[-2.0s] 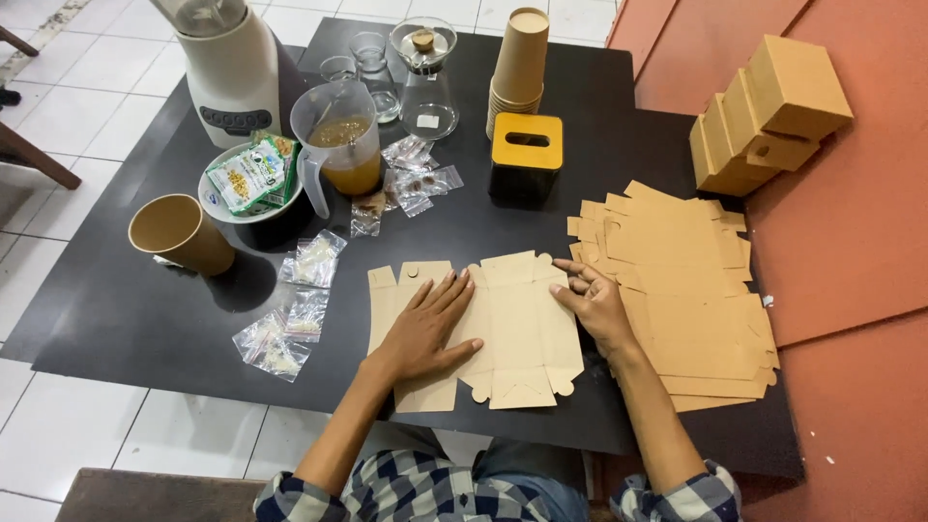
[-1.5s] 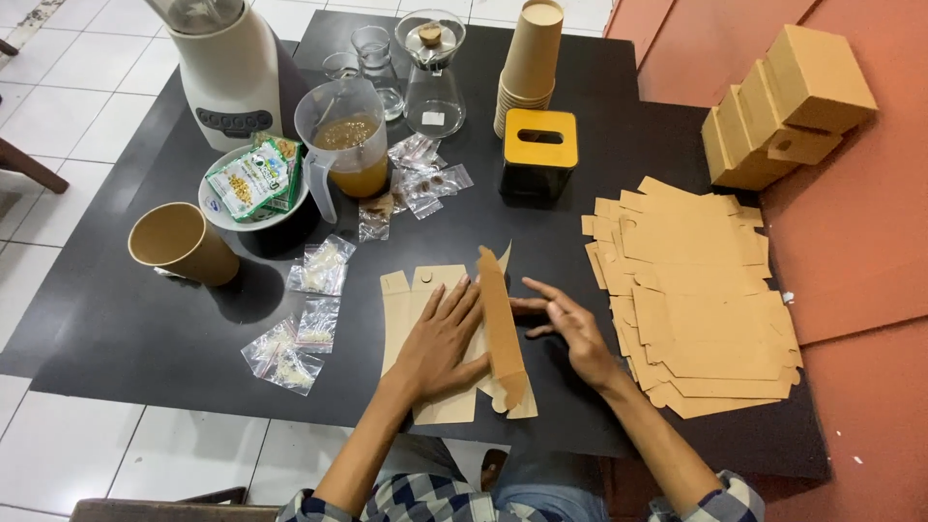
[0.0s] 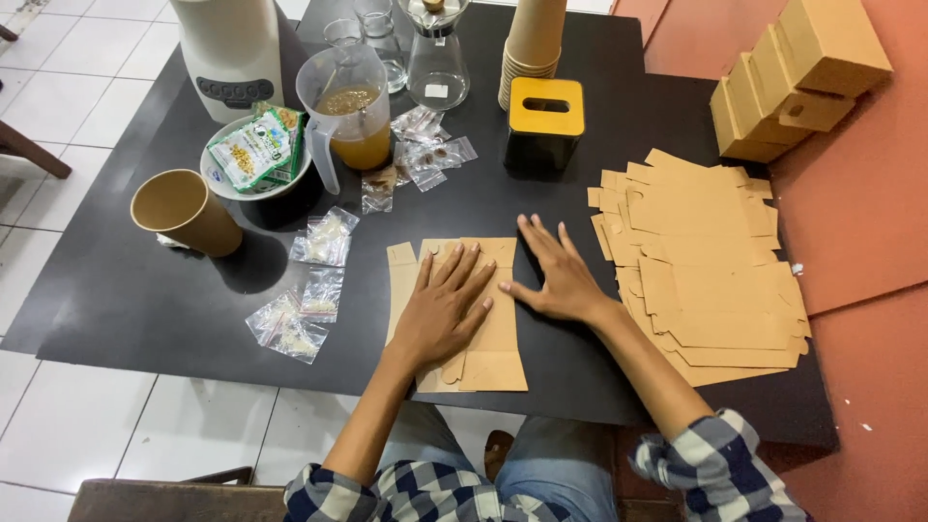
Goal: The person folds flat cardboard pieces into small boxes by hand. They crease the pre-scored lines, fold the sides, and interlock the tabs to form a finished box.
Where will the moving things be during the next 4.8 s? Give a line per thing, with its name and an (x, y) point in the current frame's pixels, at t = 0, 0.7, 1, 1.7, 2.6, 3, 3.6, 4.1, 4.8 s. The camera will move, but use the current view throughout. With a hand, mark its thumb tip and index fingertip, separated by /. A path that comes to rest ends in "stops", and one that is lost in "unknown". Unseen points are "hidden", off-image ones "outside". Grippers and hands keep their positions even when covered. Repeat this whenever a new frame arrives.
left hand: (493, 302)/(498, 265) (493, 300)/(499, 265) (492, 299)/(498, 265) (491, 299)/(496, 264) (490, 296)/(493, 265) (491, 297)/(492, 267) (486, 294)/(482, 261) (446, 269)/(434, 268) (394, 247)/(432, 241)
right hand: (505, 289)/(516, 220) (501, 318)/(517, 241) (503, 345)/(517, 261) (500, 268)/(518, 217) (505, 352)/(510, 239) (511, 291)/(516, 234) (506, 311)/(513, 239) (506, 351)/(512, 244) (537, 266)/(533, 252)

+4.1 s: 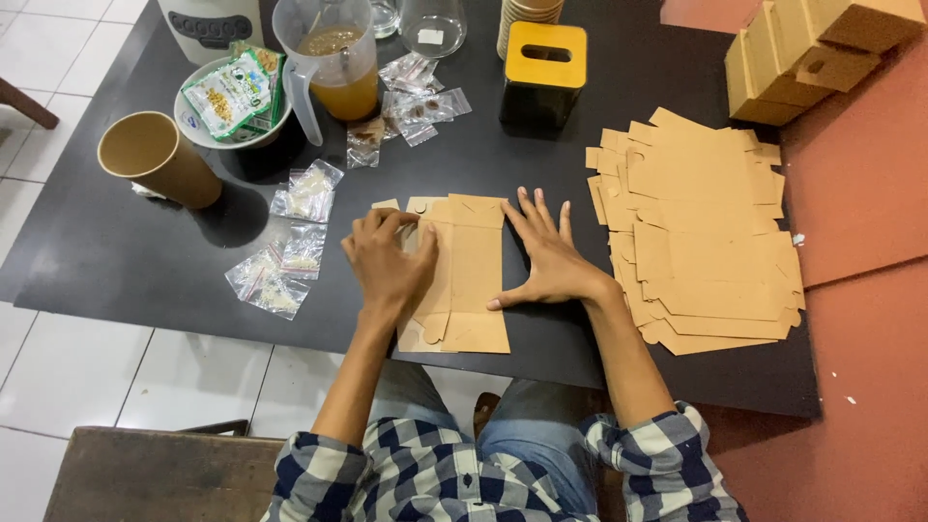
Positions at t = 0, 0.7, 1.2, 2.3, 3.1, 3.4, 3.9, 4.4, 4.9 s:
brown cardboard box blank: (442, 274) (452, 275) (506, 277) (472, 277) (487, 265) (528, 262) (546, 273) (535, 263) (533, 263)
left hand: (431, 228)/(419, 227) (374, 203)/(417, 199) (490, 187)/(539, 190) (367, 298)/(340, 272) (418, 276)/(412, 267) (517, 304)/(502, 264) (533, 317)/(535, 281) (496, 313)/(511, 264) (505, 275)/(489, 210)
right hand: (490, 314)/(501, 205) (526, 228)/(523, 213) (628, 317)/(616, 293) (430, 265)/(434, 232) (561, 224)/(537, 202) (624, 244)/(562, 210) (624, 246)/(634, 217) (514, 254)/(505, 222) (511, 250)/(504, 220)

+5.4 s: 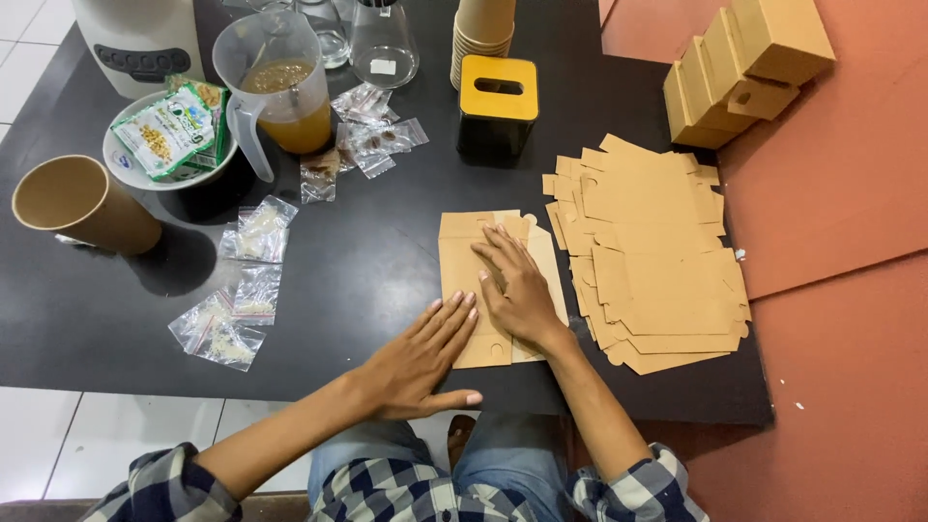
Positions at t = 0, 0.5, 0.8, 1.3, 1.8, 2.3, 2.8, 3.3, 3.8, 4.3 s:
left hand: (483, 404)/(481, 314) (478, 305)/(462, 240) (478, 309)/(457, 248) (486, 408)/(479, 336) (475, 325)/(467, 275) (477, 294)/(467, 250) (503, 379)/(484, 318) (499, 347)/(472, 290) (484, 308)/(468, 259) (493, 355)/(475, 301)

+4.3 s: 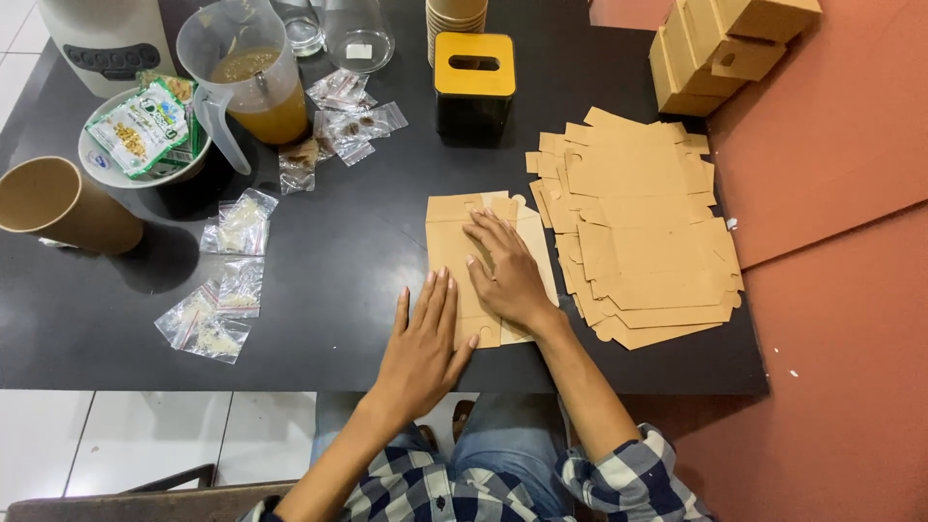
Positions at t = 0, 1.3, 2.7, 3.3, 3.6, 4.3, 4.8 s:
brown cardboard box blank: (487, 270) (486, 270) (455, 272) (428, 281) (400, 284) (395, 285) (398, 277)
left hand: (478, 336)/(458, 284) (520, 330)/(481, 259) (398, 274)/(387, 205) (499, 369)/(497, 295) (464, 357)/(465, 302) (463, 347)/(463, 315) (454, 294)/(461, 291)
right hand: (470, 262)/(462, 230) (543, 221)/(540, 196) (528, 228)/(524, 211) (528, 239)/(513, 225) (533, 301)/(526, 287) (509, 307)/(493, 283) (506, 300)/(505, 293)

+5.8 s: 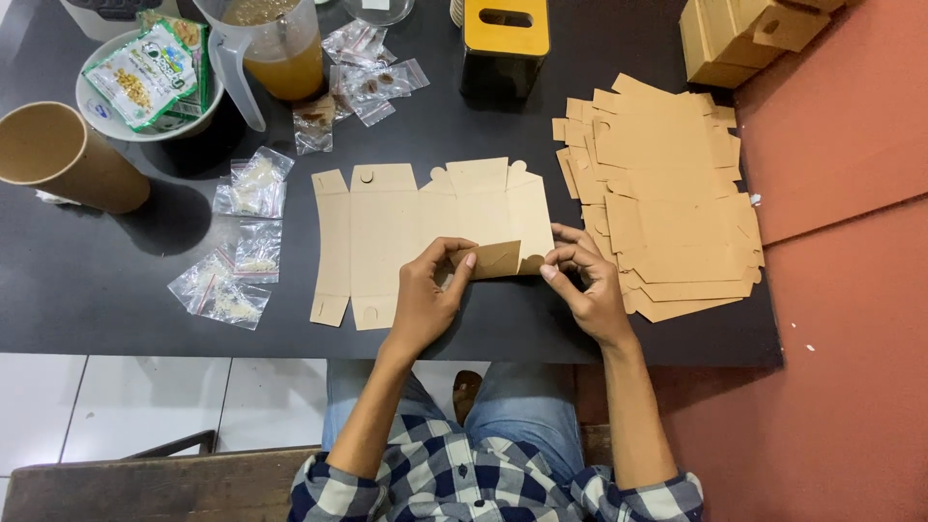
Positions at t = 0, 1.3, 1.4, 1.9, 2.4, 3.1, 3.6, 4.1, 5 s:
brown cardboard box blank: (431, 241) (429, 241) (429, 241) (433, 241) (436, 242) (438, 242) (442, 243) (444, 248) (441, 279)
left hand: (472, 255)/(475, 246) (482, 267)/(489, 262) (483, 268)/(490, 262) (486, 271)/(496, 265) (493, 275)/(501, 267) (495, 277)/(503, 270) (498, 285)/(507, 277) (504, 301)/(510, 285) (444, 364)/(433, 379)
right hand: (545, 268)/(545, 266) (519, 275)/(525, 272) (518, 276)/(525, 273) (521, 281)/(524, 274) (519, 280)/(525, 278) (519, 288)/(517, 279) (519, 289)/(523, 288) (555, 278)/(546, 246) (575, 254)/(564, 233)

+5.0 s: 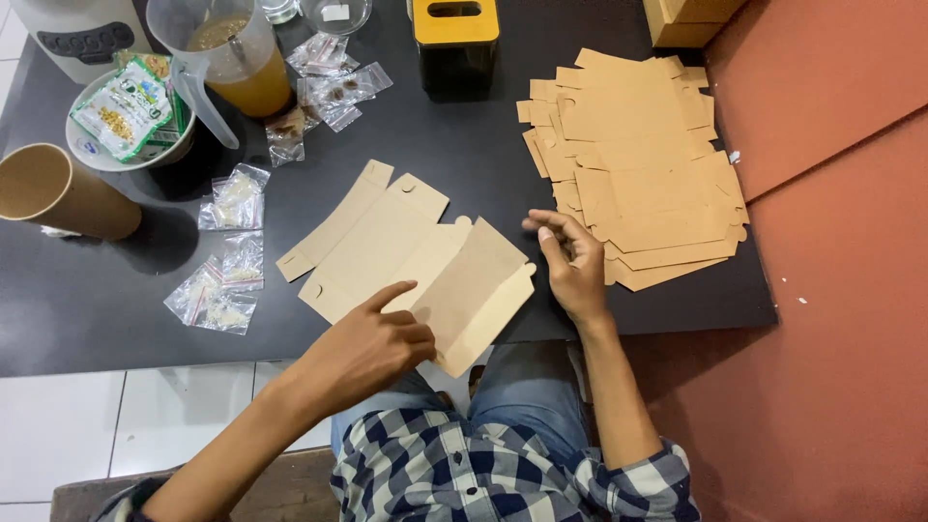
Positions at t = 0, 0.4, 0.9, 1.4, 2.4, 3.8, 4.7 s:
brown cardboard box blank: (410, 268) (414, 269) (422, 229) (382, 237) (367, 273) (373, 270) (373, 256)
left hand: (420, 350)/(411, 366) (408, 357)/(411, 364) (315, 270)/(346, 249) (350, 336)/(347, 325) (296, 328)/(285, 340) (319, 334)/(301, 334) (338, 329)/(313, 337)
right hand: (543, 231)/(529, 212) (526, 244)/(517, 223) (502, 274)/(480, 257) (399, 318)/(395, 320) (328, 305)/(325, 307) (322, 315)/(324, 314) (376, 265)/(362, 254)

